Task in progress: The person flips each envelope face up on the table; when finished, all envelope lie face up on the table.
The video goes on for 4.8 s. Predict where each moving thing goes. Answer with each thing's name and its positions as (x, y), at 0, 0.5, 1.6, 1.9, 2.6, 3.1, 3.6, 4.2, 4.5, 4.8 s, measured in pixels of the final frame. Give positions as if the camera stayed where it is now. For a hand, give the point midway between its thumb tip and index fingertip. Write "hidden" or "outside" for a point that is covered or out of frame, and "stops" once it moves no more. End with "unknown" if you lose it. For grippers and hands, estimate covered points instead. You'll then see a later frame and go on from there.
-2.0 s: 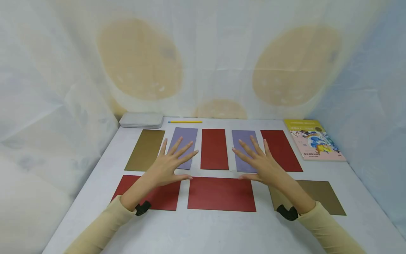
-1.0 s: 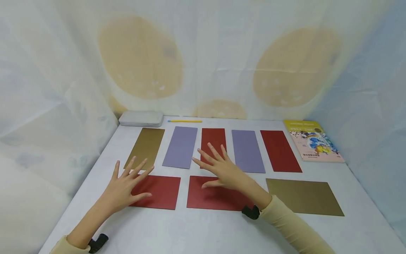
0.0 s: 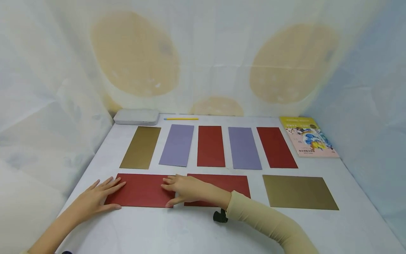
red envelope: (143, 190) (142, 191) (135, 186) (137, 189) (142, 188) (145, 190) (144, 192) (142, 192) stops
left hand: (125, 195) (123, 196) (105, 192) (108, 189) (116, 180) (122, 181) (122, 183) (122, 192) stops
right hand: (166, 197) (168, 199) (168, 177) (170, 175) (170, 173) (173, 177) (175, 181) (174, 187) stops

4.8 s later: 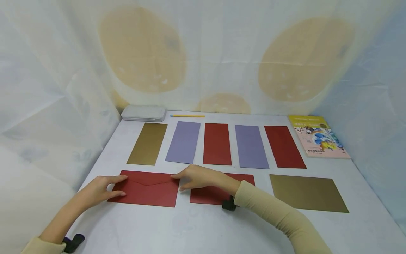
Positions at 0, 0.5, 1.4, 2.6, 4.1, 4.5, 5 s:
left hand: (127, 186) (143, 185) (188, 191) (200, 192) (198, 185) (199, 176) (200, 173)
right hand: (177, 184) (190, 181) (228, 185) (251, 199) (261, 189) (258, 181) (255, 175)

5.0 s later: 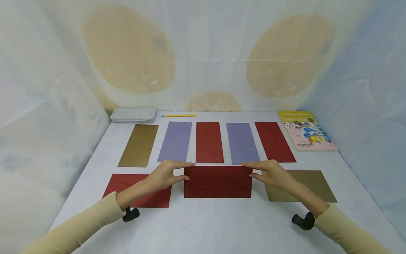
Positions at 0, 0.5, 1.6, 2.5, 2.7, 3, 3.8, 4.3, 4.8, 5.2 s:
left hand: (192, 172) (193, 176) (192, 184) (196, 187) (204, 187) (217, 188) (267, 196) (276, 192) stops
right hand: (247, 171) (244, 175) (244, 181) (246, 181) (251, 181) (260, 181) (296, 183) (315, 185) (316, 189) (328, 186)

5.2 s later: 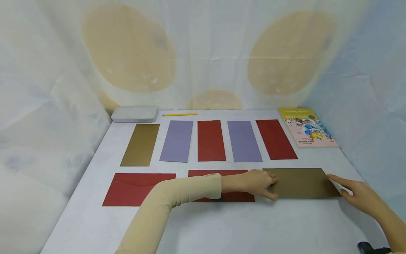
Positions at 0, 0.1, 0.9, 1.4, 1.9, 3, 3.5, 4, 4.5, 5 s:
gold envelope: (299, 183) (300, 183) (310, 181) (307, 181) (303, 176) (299, 181) (300, 186) stops
left hand: (278, 189) (279, 188) (283, 182) (286, 177) (284, 176) (274, 173) (273, 177) (272, 179) (269, 180) (267, 175)
right hand: (330, 183) (332, 185) (346, 177) (343, 173) (336, 165) (325, 169) (323, 175) (322, 178) (317, 180) (317, 171)

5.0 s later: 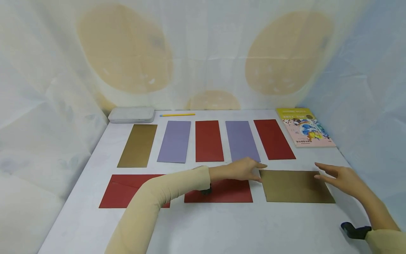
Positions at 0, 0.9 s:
left hand: (265, 175) (276, 156)
right hand: (315, 171) (290, 146)

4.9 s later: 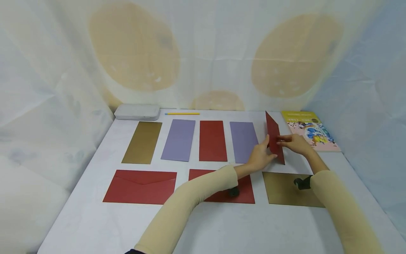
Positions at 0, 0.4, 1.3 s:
red envelope: (274, 137) (274, 139) (280, 144)
left hand: (273, 144) (271, 147) (276, 158)
right hand: (278, 140) (279, 142) (286, 146)

